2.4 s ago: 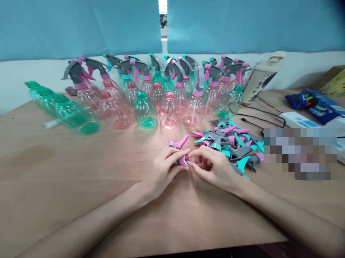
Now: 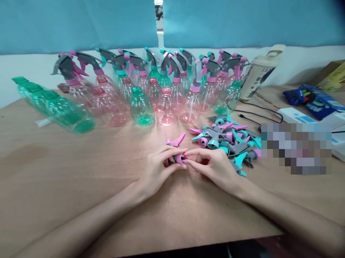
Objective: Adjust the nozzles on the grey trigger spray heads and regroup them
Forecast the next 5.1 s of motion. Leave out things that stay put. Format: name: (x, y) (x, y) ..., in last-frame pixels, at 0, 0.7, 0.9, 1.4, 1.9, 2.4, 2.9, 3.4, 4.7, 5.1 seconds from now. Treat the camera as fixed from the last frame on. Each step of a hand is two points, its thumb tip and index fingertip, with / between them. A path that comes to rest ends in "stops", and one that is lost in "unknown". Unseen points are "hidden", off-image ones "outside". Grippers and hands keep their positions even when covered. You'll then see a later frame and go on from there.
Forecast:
grey spray head with pink trigger: (176, 153) (176, 155) (176, 155) (176, 155) (183, 144) (221, 125) (207, 125) stops
grey spray head with teal trigger: hidden hidden hidden hidden hidden hidden (208, 138) (196, 140) stops
grey spray head with teal collar and nozzle: (236, 166) (236, 166) (236, 166) (236, 166) (236, 166) (236, 166) (236, 166) (236, 166) (233, 170) (225, 166)
left hand: (183, 165)/(187, 152) (184, 166)/(190, 154) (184, 165)/(187, 154) (183, 164)/(186, 154) (192, 152)/(197, 141) (218, 136)/(233, 128) (212, 152)/(216, 136) (198, 151)/(202, 138) (206, 143)/(194, 121) (199, 151)/(200, 139)
right hand: (187, 161)/(182, 157) (188, 161)/(186, 167) (185, 159)/(185, 163) (187, 161)/(186, 165) (228, 150)/(222, 148) (293, 159)/(280, 153) (231, 135)/(229, 120) (223, 145)/(219, 139) (221, 170)/(223, 138) (214, 163)/(213, 139)

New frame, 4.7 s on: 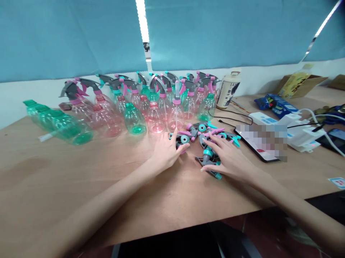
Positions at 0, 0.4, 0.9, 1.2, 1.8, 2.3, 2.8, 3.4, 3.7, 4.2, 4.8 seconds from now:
grey spray head with pink trigger: hidden (183, 153) (183, 158) (180, 173) (162, 156) (163, 159) (165, 161) (168, 163) (169, 165) (167, 162) (165, 161)
grey spray head with teal collar and nozzle: (210, 165) (204, 163) (215, 150) stops
left hand: (188, 145)/(179, 128) (182, 151)/(184, 142) (186, 163)/(189, 152) (185, 172)/(181, 167) (166, 157)/(165, 146) (167, 160)/(166, 151) (168, 163)/(171, 152) (169, 164)/(175, 153) (171, 165)/(176, 158) (169, 164)/(173, 154) (168, 163)/(169, 153)
right hand: (202, 167)/(202, 140) (196, 162)/(195, 141) (196, 144)/(191, 135) (178, 146)/(174, 143) (174, 154)/(172, 151) (170, 168)/(169, 154) (170, 169)/(168, 157) (172, 170)/(171, 162) (171, 170)/(173, 166) (173, 162)/(178, 167) (179, 153)/(175, 152)

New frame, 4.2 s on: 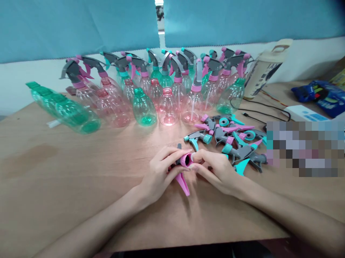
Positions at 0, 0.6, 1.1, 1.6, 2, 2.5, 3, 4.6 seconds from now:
grey spray head with pink trigger: (183, 163) (180, 161) (185, 168) (191, 174) (191, 175) (186, 174) (187, 175) (180, 169)
left hand: (185, 165)/(191, 154) (183, 163)/(185, 152) (189, 172)/(193, 158) (196, 180)/(199, 167) (195, 179)/(200, 164) (190, 177)/(195, 161) (191, 179)/(194, 164) (185, 172)/(189, 159)
right hand: (192, 165)/(196, 170) (197, 153)/(193, 151) (197, 152)/(205, 170) (198, 160)/(206, 176) (201, 156)/(210, 170) (201, 171)/(198, 166) (200, 177)/(197, 172) (195, 159)/(195, 166)

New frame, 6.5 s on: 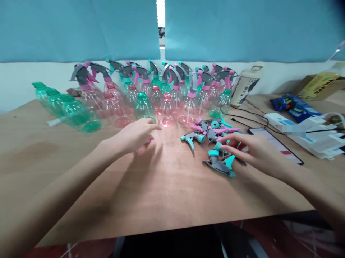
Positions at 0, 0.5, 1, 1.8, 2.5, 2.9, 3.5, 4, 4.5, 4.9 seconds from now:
grey spray head with pink trigger: (144, 143) (139, 137) stops
grey spray head with teal trigger: (192, 138) (196, 137) (186, 144) (171, 156) (168, 157) (170, 160) (168, 158) (170, 160) (172, 162) (174, 161)
grey spray head with teal collar and nozzle: (219, 164) (222, 162) (222, 159) (214, 153) stops
left hand: (156, 136)/(161, 133) (195, 139)/(202, 134) (190, 147)/(193, 141) (175, 159)/(174, 146) (174, 157)/(170, 149) (173, 160)/(174, 152) (173, 158)/(173, 149) (174, 160)/(175, 151) (173, 160)/(177, 152) (174, 160)/(178, 153)
right hand: (223, 148)/(219, 145) (217, 165)/(212, 160) (213, 163)/(213, 161) (190, 143)/(191, 138) (178, 159)/(171, 153) (175, 164)/(172, 153) (173, 174)/(172, 154) (175, 169)/(175, 155) (176, 168)/(177, 158) (175, 167)/(175, 156)

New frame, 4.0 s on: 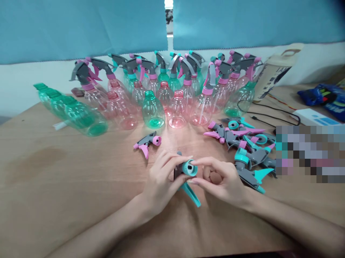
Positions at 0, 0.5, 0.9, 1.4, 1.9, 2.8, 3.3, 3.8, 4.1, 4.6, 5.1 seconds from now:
left hand: (191, 171)/(192, 161) (189, 172)/(195, 163) (191, 171)/(195, 164) (196, 175)/(199, 166) (194, 173)/(195, 161) (190, 169)/(190, 160) (190, 169)/(190, 160) (195, 173)/(195, 161) stops
right hand: (193, 182)/(192, 165) (194, 182)/(194, 170) (192, 180)/(192, 166) (194, 183)/(200, 176) (196, 173)/(202, 175) (196, 160)/(197, 162) (198, 152)/(200, 159) (200, 160)/(201, 164) (199, 164)/(196, 165) (203, 174)/(199, 170) (203, 173)/(199, 168)

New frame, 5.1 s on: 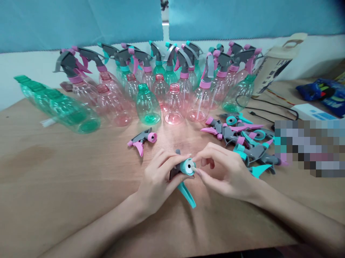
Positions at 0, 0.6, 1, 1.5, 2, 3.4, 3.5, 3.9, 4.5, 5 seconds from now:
grey spray head with teal trigger: (184, 171) (184, 171) (186, 171) (187, 177) (185, 174) (185, 172) (186, 174) (185, 171) (161, 152) (151, 160)
left hand: (188, 172)/(191, 159) (189, 173)/(192, 160) (190, 173)/(193, 161) (195, 186)/(202, 174) (195, 183)/(198, 167) (194, 180)/(196, 168) (195, 184)/(197, 172) (197, 179)/(195, 167) (164, 149)/(173, 144) (154, 160)/(168, 159)
right hand: (199, 171)/(195, 166) (199, 173)/(194, 168) (195, 172)/(194, 170) (201, 176)/(198, 176) (197, 175)/(193, 177) (201, 168)/(197, 171) (200, 172)/(197, 173) (197, 170)/(192, 167) (193, 163)/(190, 154) (213, 157)/(212, 152)

